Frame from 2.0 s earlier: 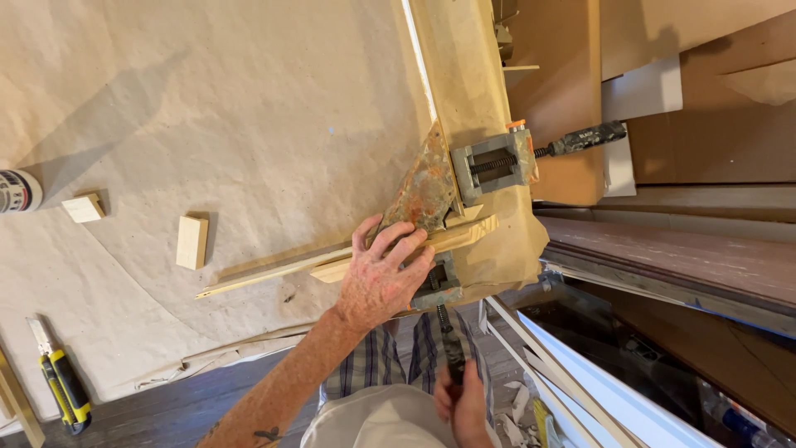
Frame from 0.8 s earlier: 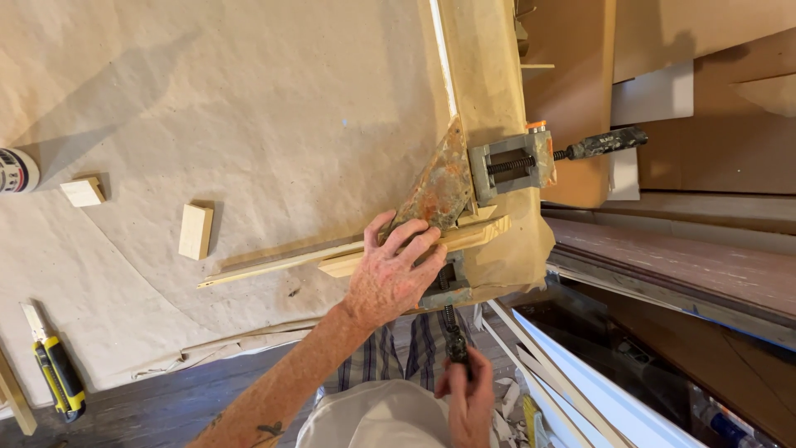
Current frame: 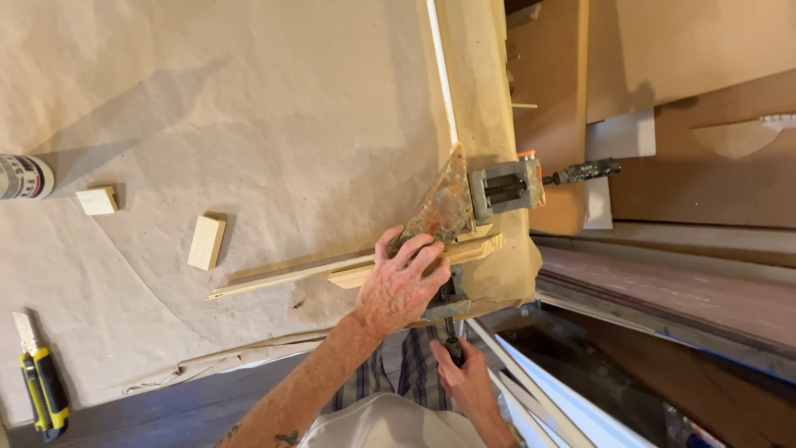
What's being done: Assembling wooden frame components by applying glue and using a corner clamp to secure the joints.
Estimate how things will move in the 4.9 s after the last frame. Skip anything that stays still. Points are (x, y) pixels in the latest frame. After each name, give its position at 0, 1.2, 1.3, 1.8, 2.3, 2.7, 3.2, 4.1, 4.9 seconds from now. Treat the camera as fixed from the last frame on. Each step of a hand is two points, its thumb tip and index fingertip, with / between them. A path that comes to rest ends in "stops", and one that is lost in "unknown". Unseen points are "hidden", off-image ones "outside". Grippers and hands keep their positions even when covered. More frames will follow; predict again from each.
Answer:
black clamp screw handle: (455, 350) (463, 371) stops
left hand: (436, 267)/(443, 264) (463, 274)/(471, 221) (462, 271)/(470, 227) (466, 275)/(469, 239) (466, 262)/(476, 230) stops
right hand: (430, 342)/(451, 364) (450, 78)/(453, 62) (451, 83)/(457, 65) (459, 100)/(457, 88) (583, 187)/(572, 166) (577, 188)/(575, 159) (576, 153)/(601, 194) (588, 183)/(578, 160) (564, 185)/(568, 170)

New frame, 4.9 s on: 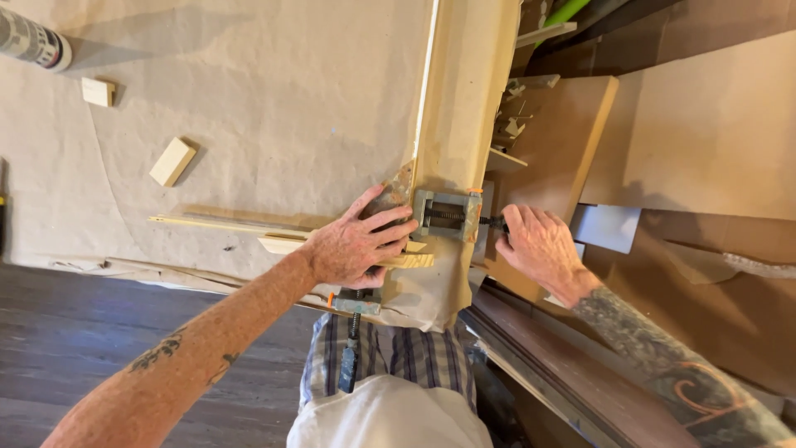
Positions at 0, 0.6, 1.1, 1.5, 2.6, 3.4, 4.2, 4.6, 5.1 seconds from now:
pine scrap with mitered ends: (346, 253) (346, 253) (346, 253) (346, 253) (346, 253) (347, 256) (320, 252) stops
left hand: (384, 266)/(400, 240) (382, 265)/(394, 240) (382, 271)/(393, 243) (383, 268)/(392, 240) (380, 272)/(393, 243) (367, 254)/(398, 216) (284, 234)/(297, 235) (287, 235)/(302, 232) (295, 236)/(312, 229)
right hand: (506, 235)/(512, 223) (504, 233)/(519, 241) (390, 355)/(367, 358) (357, 336)/(338, 363) (361, 353)/(336, 342) (328, 278)/(398, 262) (330, 271)/(375, 258) stops

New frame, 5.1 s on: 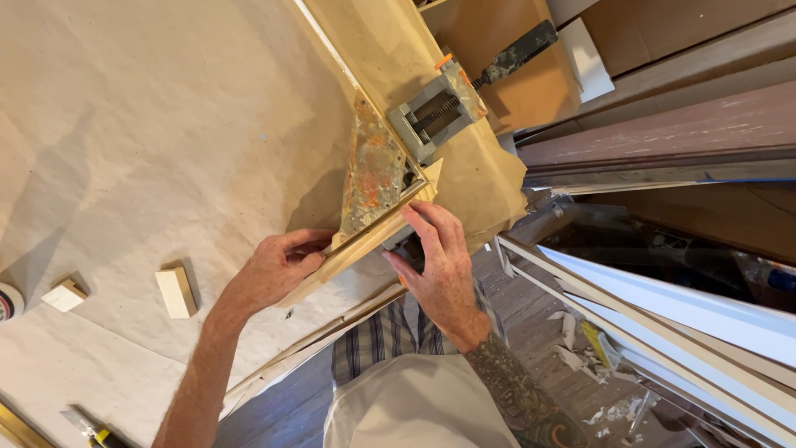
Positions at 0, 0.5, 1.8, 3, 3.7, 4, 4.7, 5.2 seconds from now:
black clamp screw handle: hidden hidden hidden (468, 301) (454, 317) (455, 320) (453, 317) (514, 315)
left hand: (328, 255)/(336, 235) (326, 255)/(337, 233) (393, 215)/(426, 182) (401, 211)/(431, 185) (399, 211)/(430, 184) (400, 210)/(431, 184) (437, 209)/(425, 182) (572, 372)/(587, 334)
right hand: (386, 249)/(405, 207) (388, 252)/(405, 206) (390, 251)/(409, 206) (448, 295)/(468, 254) (470, 315)/(451, 313) (472, 308)/(440, 315) (475, 303)/(452, 319) (630, 328)/(531, 265)

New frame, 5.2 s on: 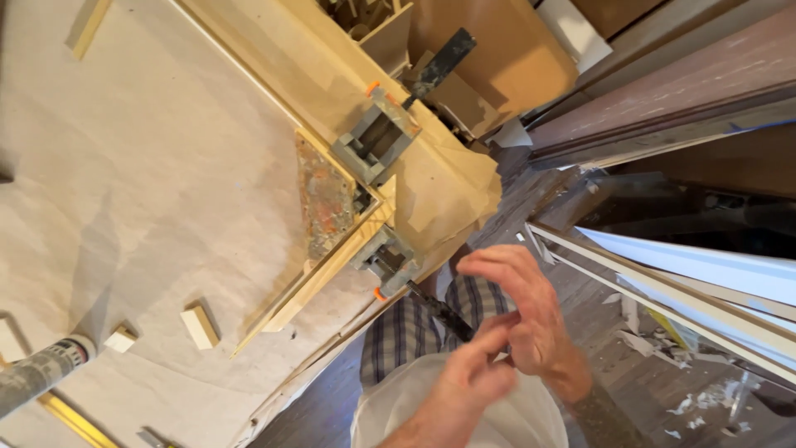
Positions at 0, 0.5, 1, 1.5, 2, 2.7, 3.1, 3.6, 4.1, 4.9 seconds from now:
left hand: (516, 374)/(537, 333) (371, 261)/(337, 202) (370, 248)/(340, 199) (255, 378)/(290, 261) (323, 176)/(283, 135) (356, 149)/(322, 105) (353, 153)/(338, 113) (420, 252)/(398, 218) (389, 173)/(400, 155) (438, 350)/(423, 314)
right hand: (528, 331)/(464, 272) (392, 241)/(401, 184) (432, 256)/(442, 194) outside/(342, 341) (421, 335)/(443, 284) (420, 322)/(444, 329) (409, 317)/(431, 328) (430, 316)/(444, 308) (434, 323)/(444, 307) outside/(415, 434)

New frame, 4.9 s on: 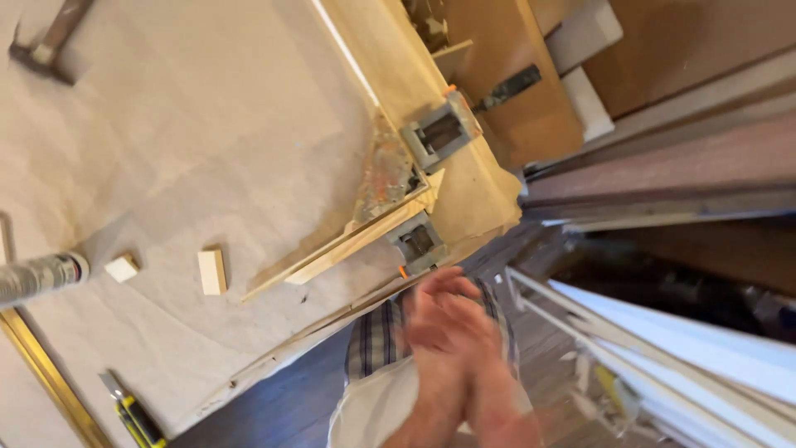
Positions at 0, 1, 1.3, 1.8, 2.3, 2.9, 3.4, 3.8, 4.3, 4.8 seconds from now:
black clamp screw handle: hidden (459, 302) (460, 301) (437, 327) (405, 362) stops
small stack of metal V-nails: (303, 299) (303, 299) (303, 299) (303, 299) (303, 299) (328, 327) (318, 402) (320, 430) outside (341, 442)
left hand: (469, 305)/(456, 275) (487, 277)/(478, 299) (485, 282)/(489, 307) (333, 329)/(327, 324) (300, 346)/(296, 343) (336, 325)/(334, 320) (329, 388)/(334, 379) (333, 418)/(339, 406) outside/(341, 433) (352, 430)/(355, 422)
right hand: (567, 366)/(468, 344) (503, 111)/(531, 106) (514, 114)/(536, 101) (545, 71)/(517, 36) (449, 307)/(442, 292) (331, 353)/(319, 336) (321, 410)/(308, 404) (325, 437)/(310, 432) outside outside/(337, 439)

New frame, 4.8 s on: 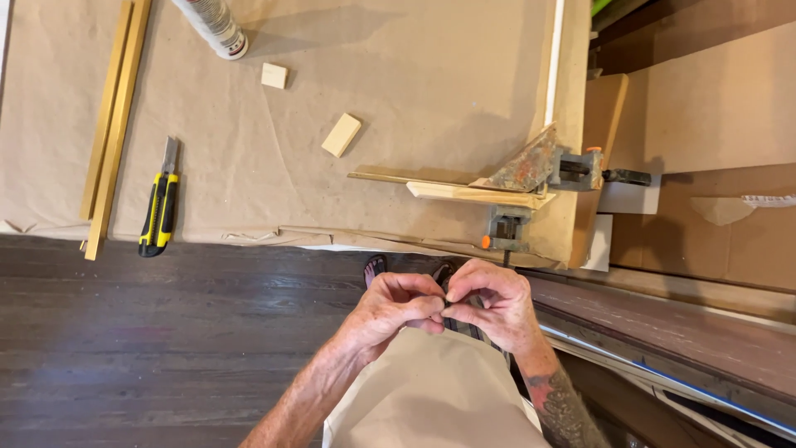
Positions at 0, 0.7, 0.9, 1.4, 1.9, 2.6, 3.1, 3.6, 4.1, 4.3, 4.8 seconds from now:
small stack of metal V-nails: (445, 302) (399, 264) (406, 263) (420, 273) (428, 288) (409, 271) stops
left hand: (445, 303)/(444, 302) (401, 265)/(397, 260) (406, 266)/(404, 261) (418, 276)/(419, 274) (426, 288)/(428, 282) (405, 274)/(407, 270) (410, 273)/(410, 270) (412, 280)/(412, 278) stops
right hand: (443, 309)/(448, 297) (420, 215)/(420, 213) (418, 263)/(407, 247) (424, 276)/(419, 266) (430, 288)/(432, 283) (436, 233)/(436, 232) (413, 275)/(402, 259) (414, 282)/(408, 268) stops

